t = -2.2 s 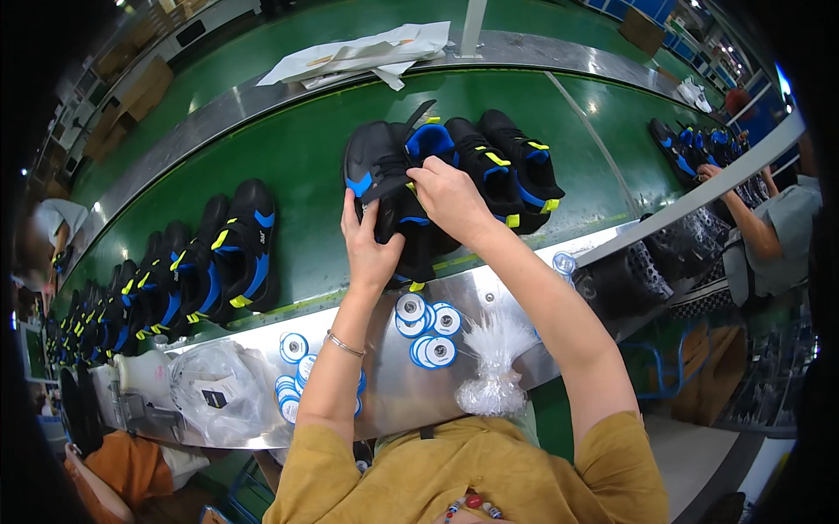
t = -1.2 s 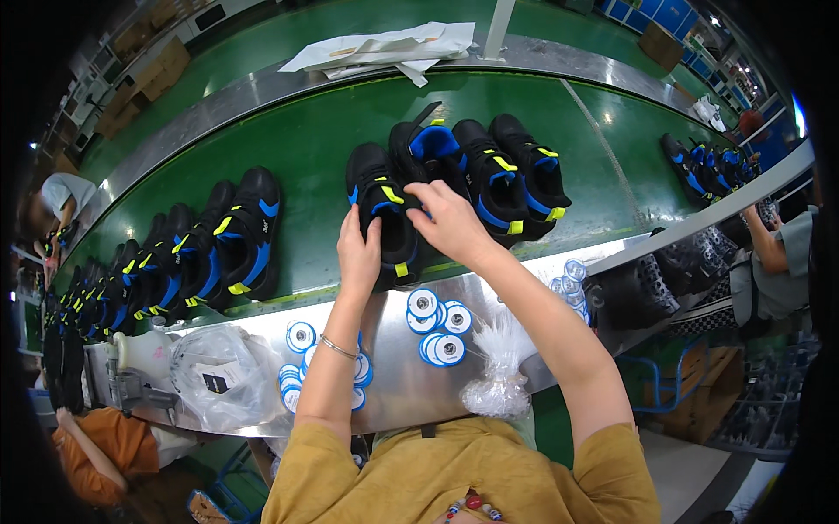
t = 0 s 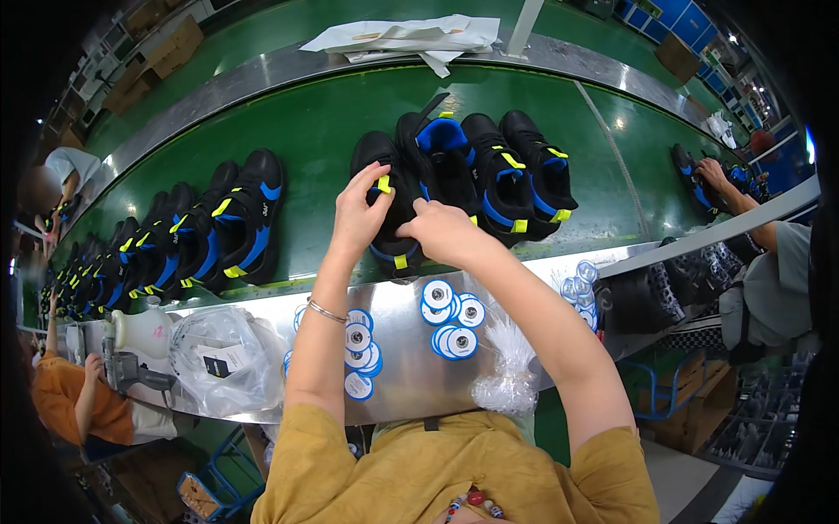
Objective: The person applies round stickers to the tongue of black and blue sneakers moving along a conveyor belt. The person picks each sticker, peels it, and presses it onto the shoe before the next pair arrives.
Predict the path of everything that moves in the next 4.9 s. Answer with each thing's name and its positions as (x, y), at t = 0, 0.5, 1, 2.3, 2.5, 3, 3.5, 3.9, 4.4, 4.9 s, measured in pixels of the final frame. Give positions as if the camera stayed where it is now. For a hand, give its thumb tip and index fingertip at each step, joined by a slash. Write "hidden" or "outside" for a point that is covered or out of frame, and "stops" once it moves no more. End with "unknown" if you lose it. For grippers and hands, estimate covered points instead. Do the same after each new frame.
black and blue sneaker: (385, 203) (338, 224) stops
black and blue sneaker: (439, 168) (432, 171) (423, 185) (409, 198) (415, 196) (406, 198) (393, 200) (382, 203) (384, 213) (425, 262)
left hand: (389, 190)/(386, 167) (426, 162)/(407, 152) (404, 169)/(392, 134) (383, 167)/(395, 147) (382, 179)/(398, 156) (383, 203)/(388, 193) (359, 229)/(366, 216) (344, 235)/(350, 219) (337, 225)/(343, 207) (386, 238)/(381, 220)
right hand: (422, 236)/(409, 234) (441, 223)/(431, 205) (442, 164)/(448, 143) (424, 217)/(405, 204) (440, 202)/(422, 186) (438, 164)/(442, 155) (426, 190)/(422, 192) (405, 216)/(403, 216) (467, 230)/(459, 226) (524, 298)/(525, 297)

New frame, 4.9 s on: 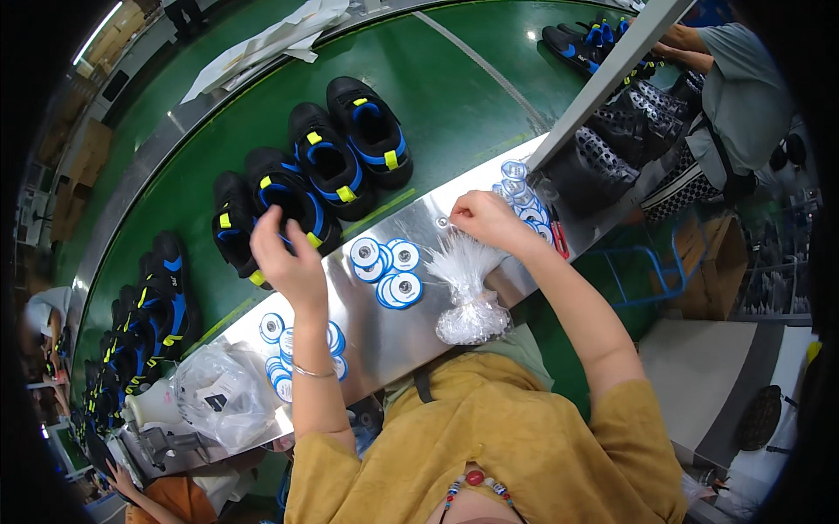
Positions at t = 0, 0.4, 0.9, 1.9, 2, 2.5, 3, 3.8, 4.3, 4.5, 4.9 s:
round blue and white tag: (364, 252) (364, 252) (364, 252) (368, 258) (367, 258) (344, 234) (347, 220) (349, 238) (343, 219) (335, 205) (322, 217)
thin clear plastic loop fastener: hidden hidden (450, 208) (431, 235) (428, 236) (399, 234) (366, 237) (352, 245) (322, 244) (313, 227) (297, 233)
left hand: (290, 223)/(277, 209) (422, 283)/(427, 270) (465, 293)/(466, 266) (365, 256)/(358, 251) (364, 256)/(358, 251) (343, 240)/(337, 238) (340, 231)/(340, 231) (350, 250)/(349, 245) (306, 246)/(302, 240) (293, 235)/(293, 230) (285, 237)/(290, 236)
right hand: (455, 221)/(458, 220) (420, 244)/(416, 234) (453, 210)/(450, 206) (431, 235)/(430, 235) (429, 235)/(428, 236) (406, 238)/(410, 240) (373, 236)/(384, 241) (359, 250)/(358, 241) (335, 240)/(338, 241) (324, 227)/(328, 227) (306, 235)/(308, 229)

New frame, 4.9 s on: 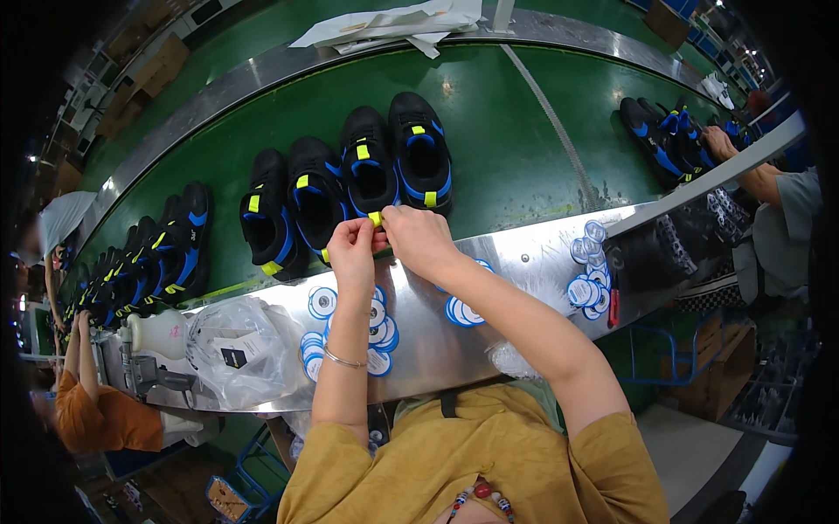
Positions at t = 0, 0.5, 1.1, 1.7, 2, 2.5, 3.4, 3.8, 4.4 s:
round blue and white tag: (414, 213) (393, 221) (368, 232) (357, 235) (356, 238) hidden hidden hidden hidden
thin clear plastic loop fastener: (379, 220) (373, 204) (356, 208) (346, 212) (345, 220) (339, 226) hidden hidden hidden
left hand: (365, 219)/(370, 220) (369, 210)/(371, 210) (350, 214)/(352, 214) (350, 225)/(344, 205) (347, 228)/(341, 207) (341, 230)/(333, 210) (488, 305)/(491, 291) (546, 339)/(554, 316) (545, 337)/(548, 313)
right hand: (388, 225)/(392, 220) (380, 205)/(376, 199) (363, 209)/(361, 208) (351, 216)/(353, 215) (348, 224)/(350, 222) (342, 232)/(348, 227) (543, 254)/(546, 250) (543, 262)/(540, 243) (540, 255)/(534, 250)

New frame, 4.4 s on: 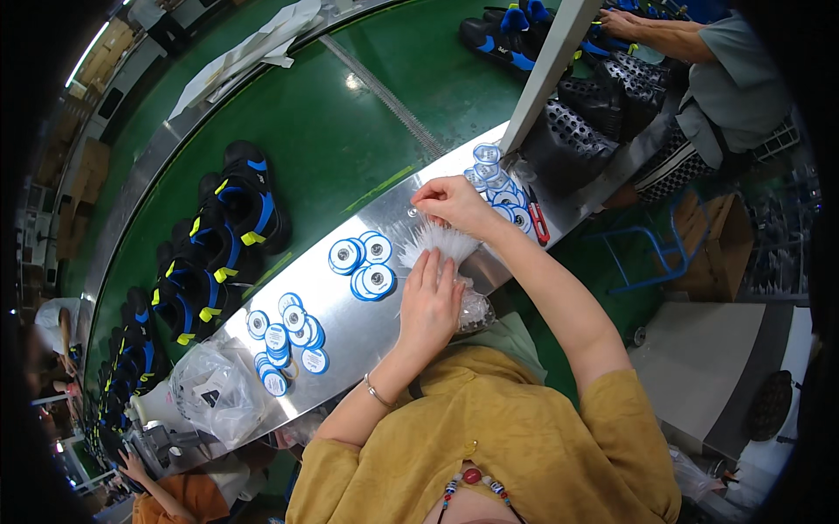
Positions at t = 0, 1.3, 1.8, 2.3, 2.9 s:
round blue and white tag: (343, 254) (343, 254) (354, 253) (346, 254) (366, 216)
thin clear plastic loop fastener: (414, 206) (486, 183) (451, 200) (434, 214) (386, 225)
left hand: (456, 286)/(449, 261) (413, 263)/(405, 244) (356, 253)/(340, 244) (340, 249)/(337, 249) (366, 224)/(361, 220)
right hand: (419, 206)/(414, 203) (500, 195)/(492, 182) (466, 207)/(458, 197) (446, 220)/(442, 212) (395, 224)/(401, 225)

